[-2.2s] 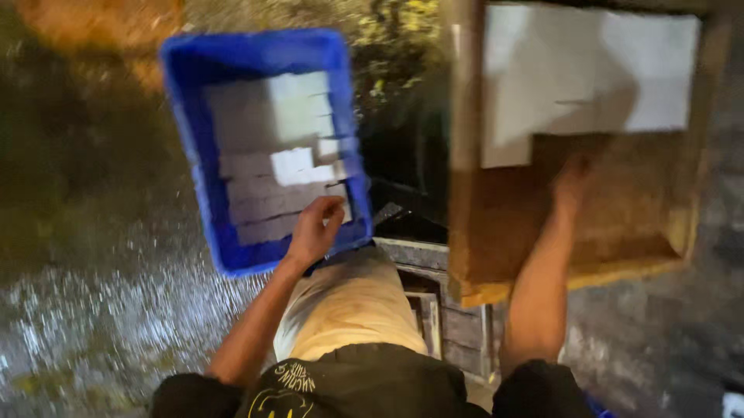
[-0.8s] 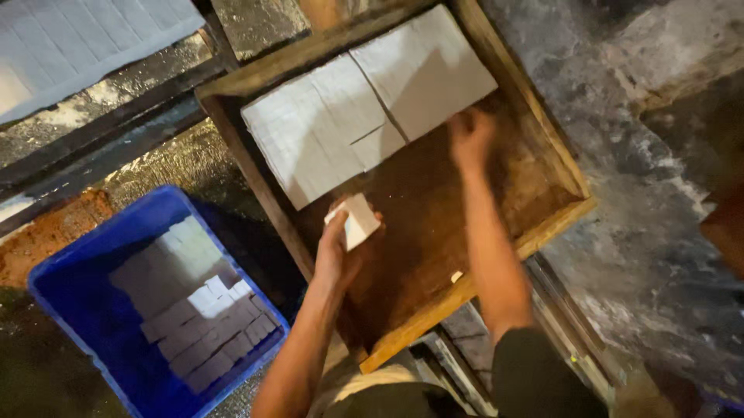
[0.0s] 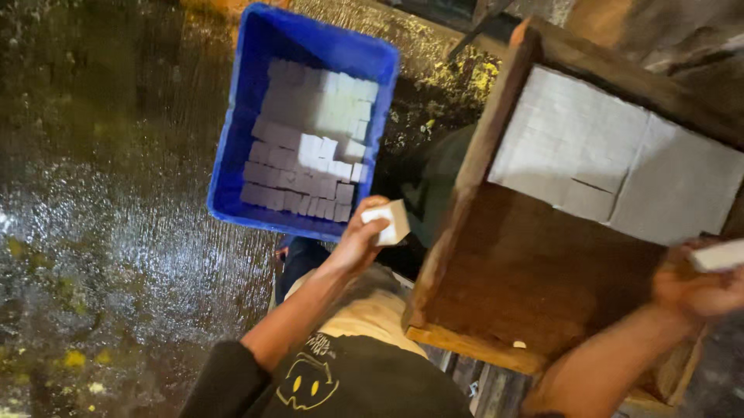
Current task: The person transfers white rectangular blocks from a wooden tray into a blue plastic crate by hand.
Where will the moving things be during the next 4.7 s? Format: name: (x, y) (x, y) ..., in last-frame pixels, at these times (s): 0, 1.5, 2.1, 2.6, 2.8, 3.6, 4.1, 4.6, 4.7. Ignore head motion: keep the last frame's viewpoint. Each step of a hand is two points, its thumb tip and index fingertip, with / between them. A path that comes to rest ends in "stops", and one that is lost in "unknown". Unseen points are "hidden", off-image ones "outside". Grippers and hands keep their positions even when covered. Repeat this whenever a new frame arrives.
stack of white blocks: (387, 222) (353, 168) (338, 172) stops
stack of white blocks: hidden hidden hidden (616, 179) (629, 190) (564, 195) (504, 223) (519, 214) (511, 213)
left hand: (384, 223)/(385, 204) (189, 243)/(191, 227) (312, 188)/(318, 177) (436, 270)/(450, 258) (439, 271)/(452, 259) (578, 198)/(567, 170) (506, 223)/(511, 201) (514, 206)/(525, 193) (516, 209)/(519, 194)
right hand: (616, 225)/(619, 212) (338, 161)/(350, 162) (493, 218)/(495, 216) (617, 185)/(629, 188) (626, 187)/(641, 188) (593, 197)/(594, 188) (586, 188)/(594, 187) (561, 185)/(576, 184) (567, 196)/(576, 188)

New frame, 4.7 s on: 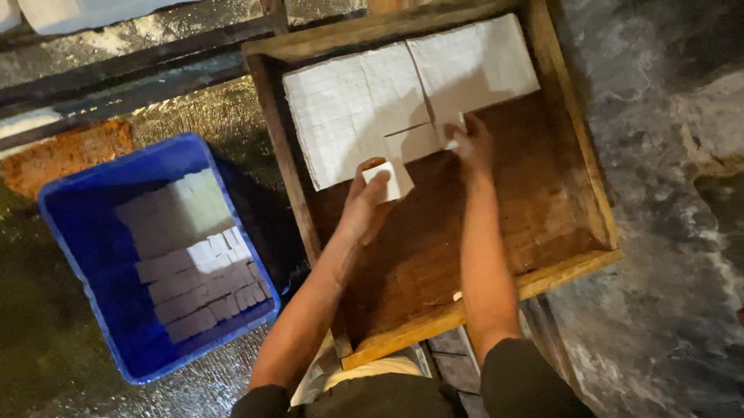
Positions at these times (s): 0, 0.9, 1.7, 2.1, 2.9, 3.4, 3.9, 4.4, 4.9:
stack of white blocks: (387, 181) (332, 202) (266, 240) (234, 212) hidden hidden hidden hidden hidden
stack of white blocks: hidden hidden hidden hidden (347, 136) (411, 136) (377, 146) (342, 154) (300, 157)
left hand: (384, 176)/(384, 159) (303, 183)/(329, 171) (245, 231)/(276, 221) (191, 345)/(224, 329) (210, 276)/(210, 266) (302, 256)/(304, 246) (311, 235)/(313, 226) (322, 156)/(319, 140) (283, 138)/(314, 129)
right hand: (450, 126)/(459, 112) (448, 120)/(470, 102) (255, 229)/(253, 229) (208, 215)/(220, 216) (312, 194)/(315, 191) (414, 129)/(432, 121) (383, 145)/(400, 134) (348, 150)/(370, 137) (363, 140)/(370, 137)

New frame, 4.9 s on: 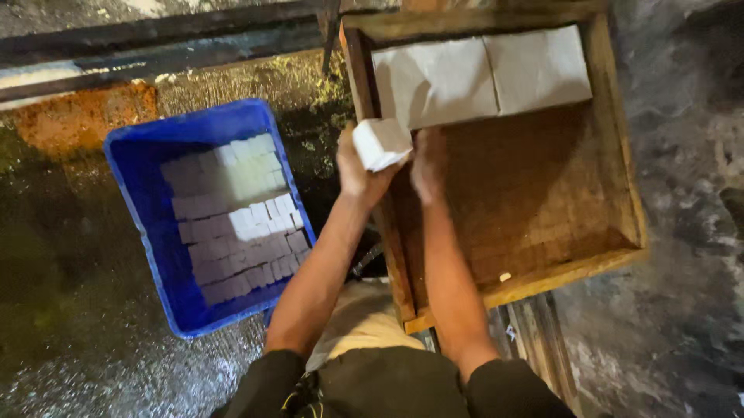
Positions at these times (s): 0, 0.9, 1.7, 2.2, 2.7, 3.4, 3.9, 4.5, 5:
stack of white blocks: (381, 144) (306, 221) (278, 197) (227, 216) stops
stack of white blocks: hidden hidden hidden hidden (554, 94) (537, 82) (515, 97) (407, 190) (324, 256)
left hand: (350, 126)/(380, 122) (300, 188)/(322, 175) (207, 362)/(215, 345) (230, 299)/(230, 287) (355, 257)/(359, 242) (469, 190)/(472, 177) (521, 91)/(511, 77) (388, 197)/(391, 169) (300, 265)/(307, 239)
right hand: (416, 139)/(418, 137) (320, 221)/(316, 192) (277, 201)/(285, 196) (258, 200)/(256, 178) (532, 117)/(542, 112) (535, 87)/(542, 84) (539, 94)/(540, 85) (509, 103)/(512, 104) (502, 104)/(512, 93)

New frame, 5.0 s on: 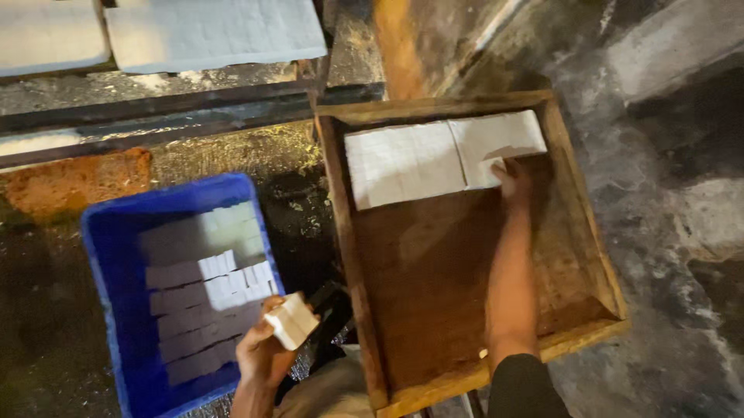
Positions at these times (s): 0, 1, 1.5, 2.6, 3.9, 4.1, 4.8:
stack of white blocks: (292, 320) (251, 294) (258, 330) (267, 266) (241, 278) stops
stack of white blocks: hidden hidden hidden hidden (416, 198) (412, 202) (335, 247)
left hand: (266, 330)/(279, 301) (258, 289)/(260, 271) (242, 316)/(271, 310) (147, 398)/(179, 382) (370, 264)/(371, 254) (394, 218)/(383, 197) (313, 247)/(323, 229)
right hand: (491, 164)/(501, 153) (280, 315)/(282, 283) (266, 317)/(265, 312) (268, 268)/(267, 256) (417, 197)/(429, 188) (417, 202)/(424, 192) (394, 204)/(409, 198)

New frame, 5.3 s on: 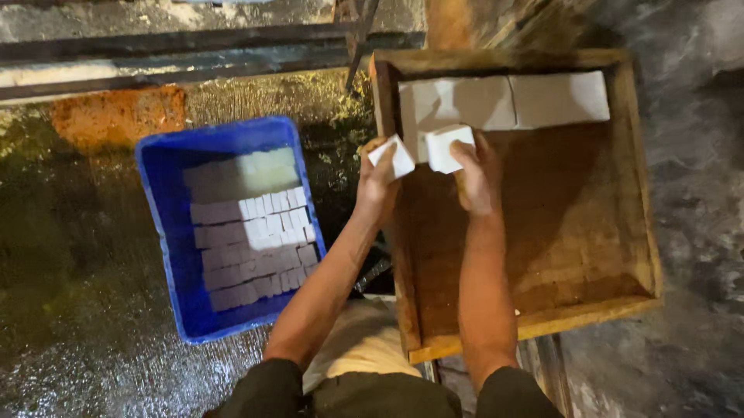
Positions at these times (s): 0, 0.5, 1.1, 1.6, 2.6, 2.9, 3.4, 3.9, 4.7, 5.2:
stack of white blocks: (392, 158) (352, 191) (299, 232) (285, 240) (216, 199) (216, 199) hidden hidden hidden hidden
stack of white blocks: hidden hidden (377, 177) (377, 177) (377, 177) (387, 174) (402, 170) (434, 189) (499, 107) (439, 187)
left hand: (383, 152)/(386, 139) (313, 180)/(330, 172) (257, 213)/(277, 204) (255, 260)/(275, 260) (225, 281)/(226, 274) (324, 212)/(325, 202) (407, 165)/(401, 157) (432, 187)/(427, 172) (476, 88)/(492, 89) (400, 167)/(423, 165)
right hand: (451, 150)/(457, 130) (444, 146)/(459, 142) (272, 240)/(270, 211) (270, 215)/(265, 230) (384, 155)/(388, 149) (418, 147)/(426, 138) (463, 129)/(463, 126) (539, 96)/(552, 95) (530, 102)/(529, 98) (511, 96)/(516, 91)

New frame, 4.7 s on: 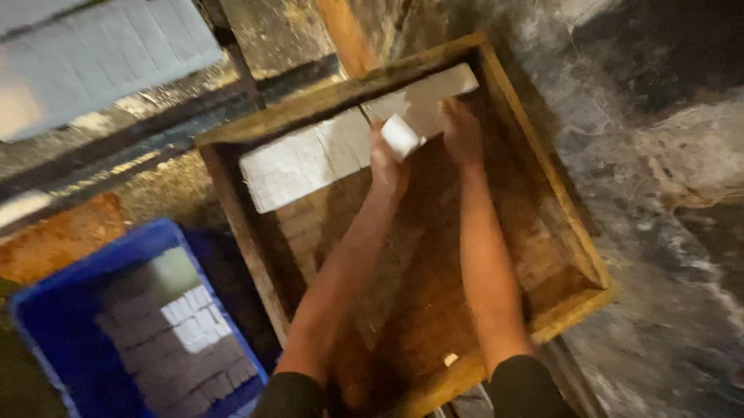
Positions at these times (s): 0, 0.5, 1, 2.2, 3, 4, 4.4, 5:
stack of white blocks: (401, 136) (335, 256) (271, 368) (269, 325) (253, 278) (209, 294) stops
stack of white blocks: hidden hidden hidden hidden hidden (421, 135) (389, 145) (286, 225)
left hand: (374, 123)/(395, 116) (297, 244)/(325, 231) (235, 366)/(262, 347) (250, 352)/(274, 344) outside (313, 231)/(295, 204) (304, 196)/(275, 176) (271, 226)/(274, 210)
right hand: (443, 113)/(444, 108) (422, 114)/(428, 105) (451, 121)/(449, 112) (267, 300)/(268, 310) (242, 299)/(248, 276) (418, 135)/(429, 130) (388, 142)/(397, 142) (353, 203)/(343, 190)

